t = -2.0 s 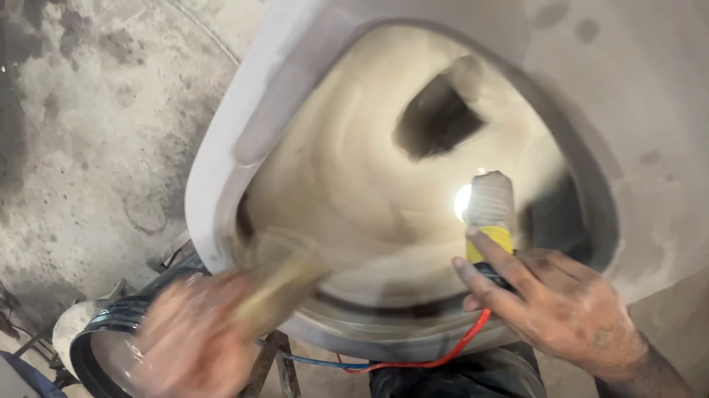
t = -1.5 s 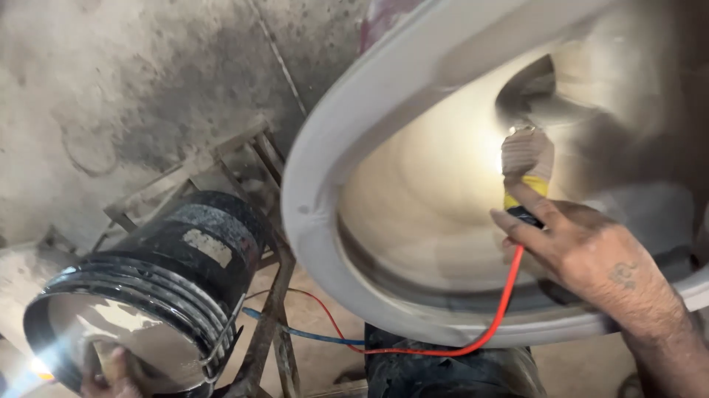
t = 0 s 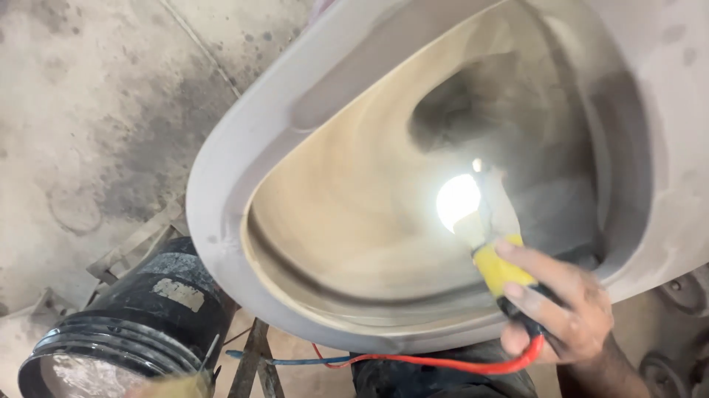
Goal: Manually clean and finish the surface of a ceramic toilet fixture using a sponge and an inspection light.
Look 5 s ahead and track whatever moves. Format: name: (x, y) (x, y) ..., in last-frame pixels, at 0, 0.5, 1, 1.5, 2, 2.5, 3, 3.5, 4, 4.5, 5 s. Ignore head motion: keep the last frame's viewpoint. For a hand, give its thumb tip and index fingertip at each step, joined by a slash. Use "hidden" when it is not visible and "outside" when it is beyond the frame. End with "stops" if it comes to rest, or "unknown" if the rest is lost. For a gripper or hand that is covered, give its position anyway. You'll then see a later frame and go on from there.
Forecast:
inspection lamp with yellow holder and red cord: (490, 245) (542, 273) (553, 282) (545, 274) (544, 263) (551, 249) (578, 239) (538, 273) (539, 246) (540, 324) (546, 302)
yellow sponge: (172, 389) (493, 85) (517, 159) (472, 210) (491, 131) (453, 97) (387, 295) (160, 392) (207, 355) outside (467, 159)
left hand: outside/(262, 352) (495, 101)/(472, 65) (496, 195)/(515, 171) (439, 227)/(441, 183) (483, 139)/(482, 129) (452, 119)/(453, 118) (368, 316)/(355, 272) (188, 394)/(137, 397) (221, 350)/(205, 349) outside (443, 190)/(458, 161)
right hand: (494, 334)/(507, 275) (533, 333)/(556, 314) (571, 329)/(567, 292) (548, 340)/(553, 313) (538, 324)/(549, 297) (551, 314)/(554, 283) (561, 277)/(564, 259) (553, 324)/(525, 308) (546, 285)/(538, 270) (543, 365)/(567, 323) (533, 345)/(556, 307)

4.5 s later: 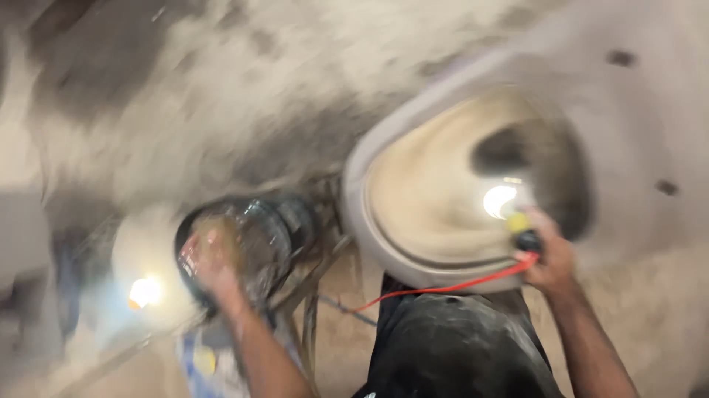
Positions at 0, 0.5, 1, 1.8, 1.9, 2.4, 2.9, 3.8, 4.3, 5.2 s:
inspection lamp with yellow holder and red cord: (515, 217) (522, 205) (519, 206) (517, 213) (513, 215) (515, 211) (516, 205) (519, 200) (514, 199) (516, 194)
yellow sponge: (219, 239) (494, 134) (471, 150) (437, 174) (433, 177) (470, 160) (449, 175) (501, 173) (496, 154) (445, 175)
left hand: (213, 235)/(200, 235) (474, 151)/(488, 133) (454, 154)/(455, 149) (430, 174)/(428, 169) (436, 175)/(436, 166) (461, 180)/(461, 144) (454, 180)/(457, 172) (493, 175)/(507, 158) (491, 157)/(491, 148) (419, 181)/(431, 163)
right hand: (513, 250)/(531, 213) (509, 240)/(527, 205) (507, 236)/(515, 209) (491, 245)/(510, 212) (489, 252)/(507, 222) (496, 251)/(511, 220) (500, 243)/(514, 212) (508, 241)/(518, 205) (505, 236)/(516, 206) (501, 232)/(511, 198)

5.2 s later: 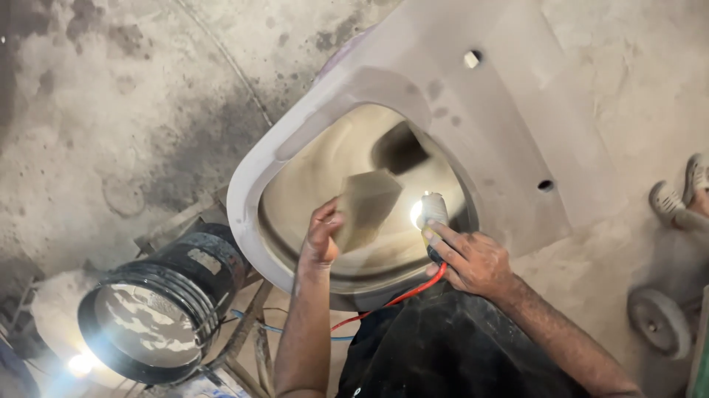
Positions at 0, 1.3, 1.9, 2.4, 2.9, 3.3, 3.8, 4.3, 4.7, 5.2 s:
inspection lamp with yellow holder and red cord: (433, 222) (421, 222) (446, 211) (440, 230) (426, 253) (410, 262) (401, 253) (407, 260) (409, 248) (407, 237)
yellow sponge: (367, 207) outside (148, 364) (113, 385) (460, 261) (444, 267) (424, 275) (404, 283) (284, 356) (393, 160)
left hand: (339, 221)/(351, 195) (181, 334)/(148, 336) (202, 296)/(200, 303) (157, 312)/(142, 312) (391, 188)/(402, 171) (373, 201)/(382, 187) (340, 201)/(349, 188) (360, 204)/(355, 201) (313, 222)/(330, 195) (405, 159)/(403, 162)
right hand: (427, 264)/(428, 231) (433, 250)/(419, 232) (446, 229)/(448, 216) (443, 253)/(439, 235) (412, 282)/(413, 263) (399, 296)/(393, 278) (398, 281)/(393, 266) (396, 293)/(397, 272) (405, 287)/(403, 264) (410, 275)/(401, 251)

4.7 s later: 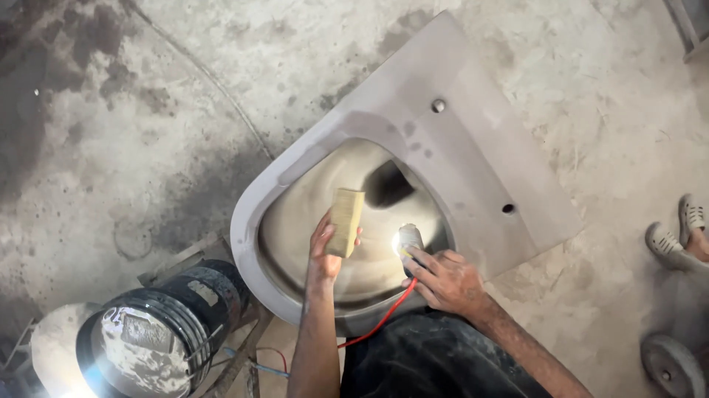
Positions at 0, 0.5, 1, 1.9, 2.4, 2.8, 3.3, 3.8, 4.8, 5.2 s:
inspection lamp with yellow holder and red cord: (409, 247) (406, 239) (403, 241) (348, 267) (266, 313) (249, 327) (226, 337) (239, 329) (424, 208) (429, 197)
yellow sponge: (346, 222) (400, 188) (336, 235) (171, 356) (179, 336) stops
yellow-handled knife: outside outside outside outside outside outside outside outside (385, 185) (395, 149)
left hand: (322, 225)/(337, 202) (399, 188)/(396, 191) (389, 196)/(388, 196) (161, 375)/(165, 375) outside outside outside outside (385, 186)/(378, 183) (394, 154)/(397, 154)
right hand: (406, 284)/(405, 260) (410, 274)/(401, 250) (415, 275)/(402, 251) (361, 282)/(357, 262) (291, 334)/(281, 316) (274, 340)/(257, 324) (257, 354)/(233, 326) (262, 338)/(239, 325) (428, 243)/(420, 217) (428, 233)/(420, 208)

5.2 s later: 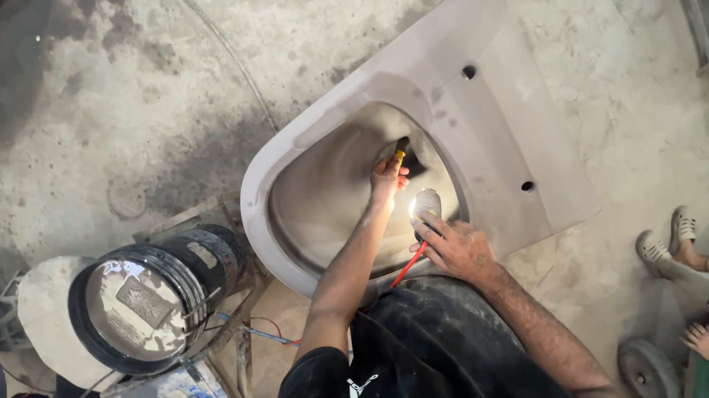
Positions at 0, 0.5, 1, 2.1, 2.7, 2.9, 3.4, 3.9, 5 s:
inspection lamp with yellow holder and red cord: (427, 212) (419, 219) (408, 221) (360, 242) (389, 226) (400, 219) (405, 242) (443, 214) (422, 197)
yellow-handled knife: (399, 156) (398, 177) (317, 200) outside outside stops
blue air hose with nozzle: (246, 328) (246, 328) (246, 328) (246, 328) (273, 333) (264, 347) (265, 343) (399, 189) (409, 166)
left hand: (397, 158)/(400, 158) (401, 181)/(397, 177) (321, 205)/(322, 197) outside (283, 315)/(284, 322) (267, 337)/(272, 337) (279, 350)/(274, 327) (409, 188)/(402, 202) (418, 171)/(408, 175)
right hand: (419, 249)/(415, 222) (418, 252)/(407, 227) (410, 246)/(403, 228) (370, 248)/(367, 231) (385, 249)/(381, 232) (396, 241)/(390, 222) (414, 258)/(421, 226) (435, 251)/(437, 220) (413, 230)/(414, 208)

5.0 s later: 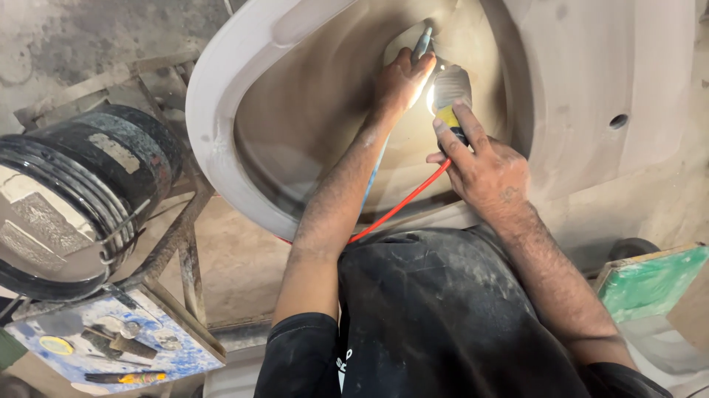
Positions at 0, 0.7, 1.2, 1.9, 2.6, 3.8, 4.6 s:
inspection lamp with yellow holder and red cord: (450, 107) (448, 114) (441, 126) (432, 153) (437, 144) (434, 138) (433, 127)
blue air hose with nozzle: (421, 46) (417, 53) (415, 50) (424, 63) (437, 72) (435, 81) hidden
left hand: (432, 56)/(414, 60) (428, 60)/(412, 67) (429, 58)/(413, 68) (436, 70)/(421, 79) (445, 82)/(429, 96) (428, 82)/(424, 92) (419, 92)/(420, 78)
right hand: (429, 155)/(437, 125) (436, 156)/(454, 107) (440, 169)/(443, 134) (424, 201)/(422, 171) (425, 198)/(416, 169) (428, 189)/(423, 158) (429, 182)/(417, 149)

